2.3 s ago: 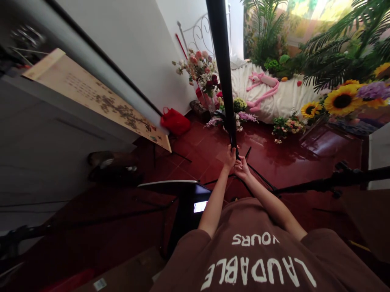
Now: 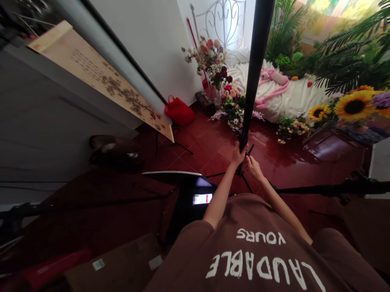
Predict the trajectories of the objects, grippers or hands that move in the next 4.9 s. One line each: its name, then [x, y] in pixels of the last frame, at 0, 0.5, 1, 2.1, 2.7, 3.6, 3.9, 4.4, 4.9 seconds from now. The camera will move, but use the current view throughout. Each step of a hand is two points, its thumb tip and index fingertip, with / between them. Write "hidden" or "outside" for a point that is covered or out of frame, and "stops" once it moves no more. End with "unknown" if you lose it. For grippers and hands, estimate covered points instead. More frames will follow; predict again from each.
black telescoping light stand: [249, 105] [249, 110] [247, 116] stops
black telescoping light stand: [369, 187] [369, 187] [369, 187] outside outside outside outside outside outside
left hand: [247, 145]/[246, 142] [248, 145]/[246, 142] [251, 165]/[247, 160] [339, 192]/[338, 189] stops
right hand: [246, 157]/[246, 163] [246, 156]/[252, 161] [269, 176]/[272, 176] [344, 198]/[350, 211] [348, 205]/[358, 207] outside [370, 196]/[375, 193] [352, 209]/[357, 200] [354, 204]/[352, 201]

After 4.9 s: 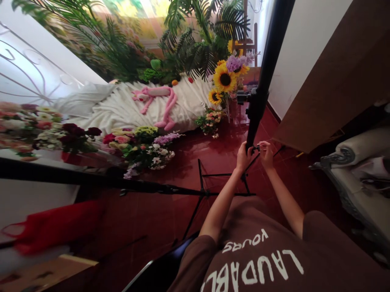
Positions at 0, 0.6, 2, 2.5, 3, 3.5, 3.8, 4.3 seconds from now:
black telescoping light stand: [97, 181] [97, 181] [74, 174] [78, 173] [64, 174] [37, 172] [39, 174] [39, 179]
black telescoping light stand: [261, 92] [260, 96] [252, 129] stops
left hand: [251, 147]/[250, 143] [252, 147]/[250, 143] [157, 190]/[160, 187] [158, 191]/[159, 185] [154, 187]/[153, 186] [120, 185]/[123, 176] [119, 187]/[126, 178] [174, 198]/[164, 193]
right hand: [261, 146]/[260, 144] [255, 142]/[255, 143] [168, 190]/[180, 193] [168, 195]/[178, 190] [173, 196]/[180, 192] [170, 188]/[177, 197] [173, 191]/[178, 193] [203, 180]/[207, 181]

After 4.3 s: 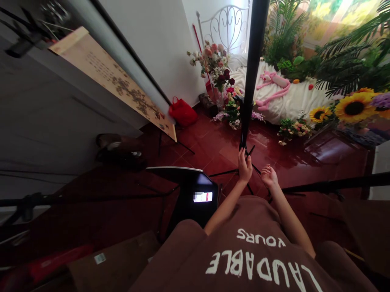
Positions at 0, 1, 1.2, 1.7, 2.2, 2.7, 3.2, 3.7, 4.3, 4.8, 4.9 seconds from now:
black telescoping light stand: [249, 96] [260, 108] [260, 108] [260, 108] [260, 108] [260, 108] [260, 108] [260, 108] [260, 108] [254, 87] [253, 86]
black telescoping light stand: [375, 181] outside outside outside outside outside outside [385, 167] [369, 180] stops
left hand: [249, 157]/[246, 148] [344, 187]/[346, 184] [344, 186]/[344, 184] [345, 187]/[343, 184] [340, 188]/[340, 181] [339, 189]/[339, 182] [340, 190]/[339, 185] [338, 189]/[338, 184] [239, 155]/[240, 156] [247, 141]/[248, 142] [245, 140]/[247, 142]
right hand: [267, 166]/[269, 169] [346, 197]/[341, 200] [343, 199]/[344, 201] [347, 199]/[355, 191] outside [359, 181]/[375, 172] [347, 201]/[352, 196] [345, 192]/[342, 191] [305, 193]/[305, 192] [260, 164]/[257, 166] [253, 158]/[250, 162]

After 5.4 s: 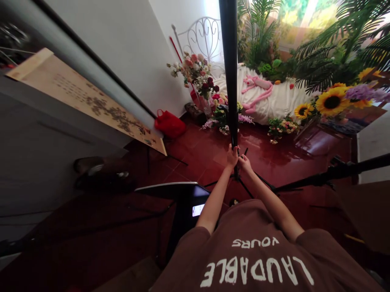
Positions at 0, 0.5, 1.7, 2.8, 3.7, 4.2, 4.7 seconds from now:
black telescoping light stand: [232, 96] [232, 98] [232, 117] [233, 118] [237, 120] stops
black telescoping light stand: [350, 170] [350, 170] [350, 170] [350, 170] [373, 155] [379, 152] [379, 151]
left hand: [236, 146]/[237, 147] [236, 147]/[238, 148] [239, 149]/[237, 146] [236, 160]/[235, 156] [324, 182]/[324, 173] [324, 182]/[324, 174] [319, 182]/[322, 173]
right hand: [236, 156]/[244, 160] [230, 128]/[238, 113] [240, 160]/[243, 158] [253, 171]/[258, 173] [335, 185]/[329, 188] [329, 186]/[331, 186] [323, 172]/[325, 173]

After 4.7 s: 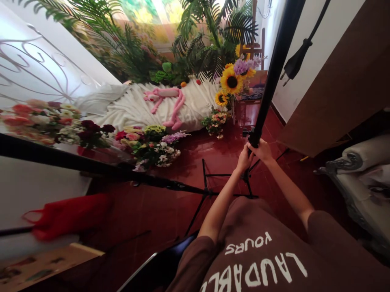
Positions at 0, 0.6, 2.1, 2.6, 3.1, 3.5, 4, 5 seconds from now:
black telescoping light stand: [110, 170] [110, 170] [110, 170] [110, 170] [110, 170] [110, 170] [94, 168] [82, 172]
black telescoping light stand: [264, 107] [269, 91] [265, 97] [266, 97] [258, 130] stops
left hand: [254, 152]/[251, 144] [257, 147]/[253, 141] [257, 147]/[253, 144] [251, 157]/[248, 151] [180, 196]/[184, 194] [170, 186]/[171, 182] [169, 185]/[170, 181] [167, 183]/[165, 181]
right hand: [249, 144]/[252, 143] [250, 110]/[250, 117] [261, 147]/[261, 146] [263, 148]/[263, 144] [255, 172]/[255, 170] [231, 176]/[230, 174] [180, 187]/[185, 190] [178, 194]/[179, 187]

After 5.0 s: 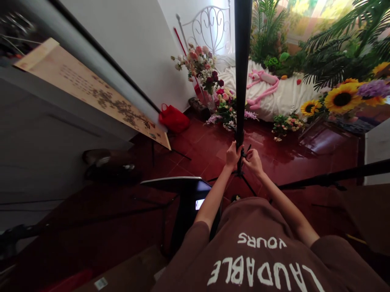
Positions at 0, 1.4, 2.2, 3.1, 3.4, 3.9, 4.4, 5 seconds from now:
black telescoping light stand: [241, 105] [241, 97] [248, 107] stops
black telescoping light stand: [375, 169] [375, 169] [375, 169] outside outside outside outside outside
left hand: [243, 146]/[240, 142] [239, 149]/[238, 143] [309, 173]/[310, 168] [335, 179]/[335, 176] [335, 179]/[335, 176] [336, 180]/[336, 175] [330, 181]/[336, 173] [333, 181]/[334, 176]
right hand: [243, 159]/[247, 155] [252, 161]/[253, 160] [330, 192]/[333, 197] [339, 189]/[342, 190] [342, 191]/[356, 179] outside [345, 162]/[361, 159] [344, 191]/[348, 186]

